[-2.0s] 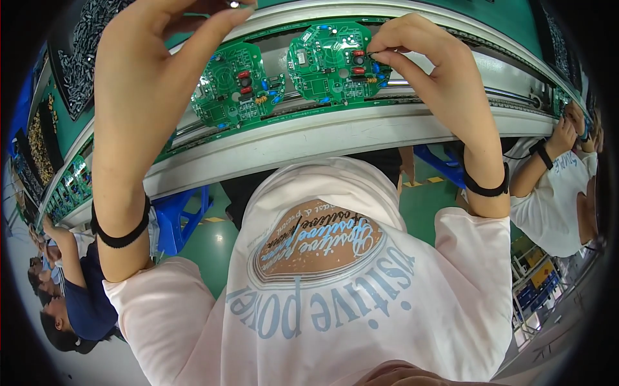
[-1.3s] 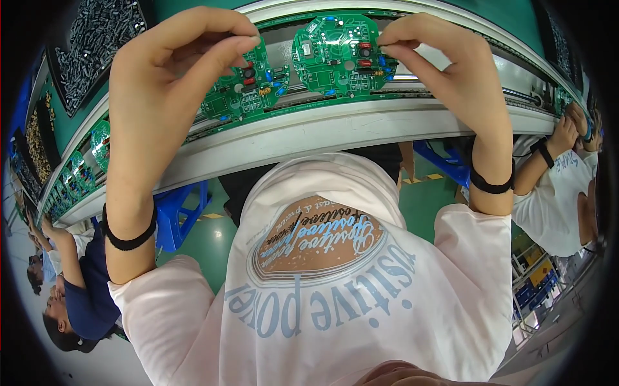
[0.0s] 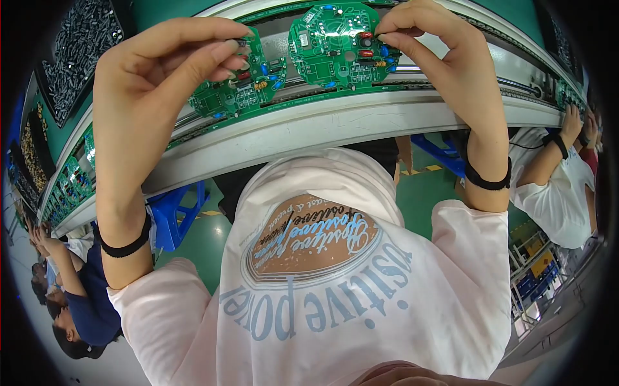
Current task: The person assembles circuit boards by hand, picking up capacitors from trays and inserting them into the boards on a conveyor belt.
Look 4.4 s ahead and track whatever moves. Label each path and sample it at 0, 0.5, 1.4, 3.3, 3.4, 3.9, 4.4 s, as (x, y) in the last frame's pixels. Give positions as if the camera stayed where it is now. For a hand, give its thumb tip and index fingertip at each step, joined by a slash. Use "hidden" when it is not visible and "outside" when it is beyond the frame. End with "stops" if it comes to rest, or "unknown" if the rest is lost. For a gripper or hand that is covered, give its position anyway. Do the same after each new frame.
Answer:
green circuit board: (341, 45) (341, 45) (339, 23) (435, 49) (435, 49) hidden hidden
green circuit board: hidden hidden hidden (199, 93) (213, 80) (282, 43) (282, 43)
green circuit board: hidden hidden hidden (129, 134) (138, 121) (173, 83) (173, 83)
left hand: (208, 52)/(228, 32) (215, 54)/(232, 35) (237, 40)/(237, 27) (147, 139)/(121, 113) (167, 137)/(138, 108) (113, 31)/(91, 14) unknown
right hand: (387, 42)/(387, 30) (372, 36)/(371, 21) (361, 47)/(338, 28) outside outside unknown

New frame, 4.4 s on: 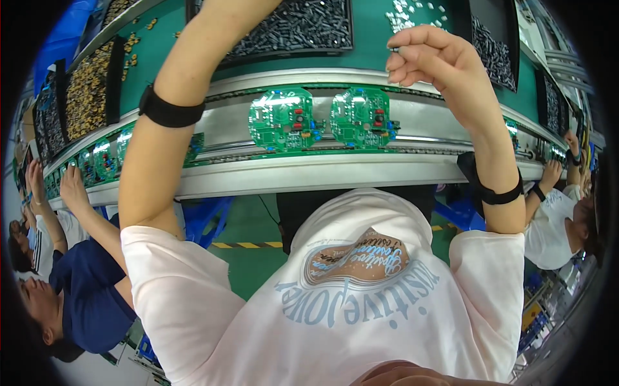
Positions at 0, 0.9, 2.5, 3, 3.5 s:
small black capacitor: (394, 48) (370, 91) hidden hidden hidden
left hand: outside (272, 53)/(276, 47) (268, 87)/(274, 77) (281, 84)/(281, 78) (282, 85)/(284, 79)
right hand: (405, 50)/(386, 45) (377, 95)/(379, 90) outside unknown

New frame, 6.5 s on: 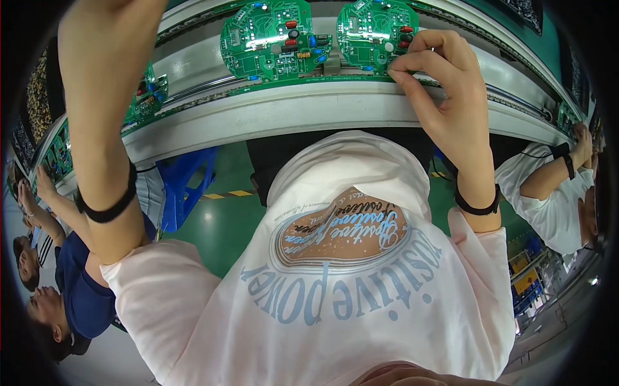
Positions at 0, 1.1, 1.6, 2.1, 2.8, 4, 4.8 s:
small black capacitor: hidden (268, 68) (271, 81) hidden hidden hidden hidden
left hand: outside (255, 79)/(261, 62) (253, 86)/(260, 75) (256, 83)/(260, 73) (278, 84)/(275, 81) outside (246, 42)/(250, 27)

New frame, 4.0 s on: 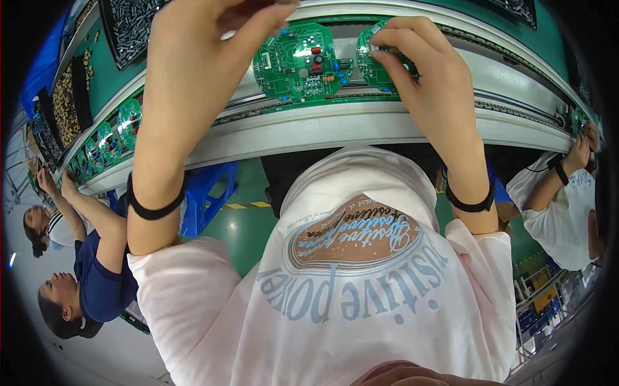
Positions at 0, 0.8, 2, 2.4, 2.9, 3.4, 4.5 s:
small white connector: hidden (269, 56) (279, 66) (273, 67) (265, 69) (265, 69) hidden
small black capacitor: hidden hidden hidden hidden (502, 33) (438, 64) (450, 71)
left hand: (278, 13)/(283, 5) (260, 63)/(262, 49) (269, 75)/(269, 64) outside outside outside (331, 37)/(340, 22)

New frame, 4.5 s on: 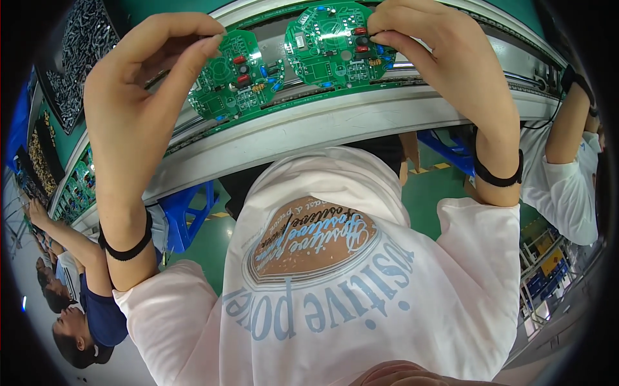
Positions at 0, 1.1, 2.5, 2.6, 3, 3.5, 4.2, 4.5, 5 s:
green circuit board: (337, 45) (337, 45) (337, 45) (337, 45) (337, 45) (337, 45) (337, 45) (387, 35) (453, 31)
green circuit board: (230, 75) (230, 75) (230, 75) (230, 75) (230, 75) (230, 75) (230, 75) (230, 75) (376, 41)
small black capacitor: (222, 35) (250, 48) hidden hidden hidden hidden hidden hidden hidden
left hand: (210, 50)/(220, 28) (237, 45)/(246, 28) (264, 52)/(267, 42) (263, 53)/(266, 44) (268, 49)/(271, 39) (267, 53)/(275, 42) (259, 51)/(257, 49) (263, 57)/(262, 57) unknown
right hand: (384, 46)/(382, 30) (402, 37)/(394, 16) (320, 65)/(303, 42) (318, 65)/(295, 39) (326, 61)/(312, 41) (347, 74)/(327, 53) (344, 71)/(333, 60) (346, 69)/(337, 58) (447, 45)/(437, 31)

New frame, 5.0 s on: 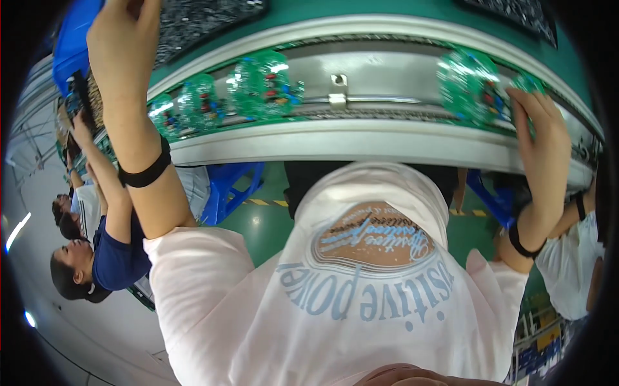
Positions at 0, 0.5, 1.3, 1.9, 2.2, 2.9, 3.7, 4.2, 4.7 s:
green circuit board: (471, 87) (540, 113) hidden hidden hidden hidden hidden hidden hidden
green circuit board: (261, 85) (261, 85) (261, 85) (261, 85) (261, 85) (344, 67) (329, 60) stops
small black capacitor: hidden hidden hidden (405, 16) (346, 44) (343, 36) hidden hidden hidden
small black capacitor: hidden hidden hidden hidden hidden (250, 35) (247, 51) hidden hidden
left hand: outside (184, 3)/(176, 1) outside outside outside (224, 39)/(246, 30) (237, 52)/(238, 45) (245, 50)/(246, 41) (239, 48)/(241, 40)
right hand: (520, 105)/(515, 90) outside outside (421, 24)/(406, 8) (360, 45)/(357, 36) (349, 39)/(351, 32) unknown

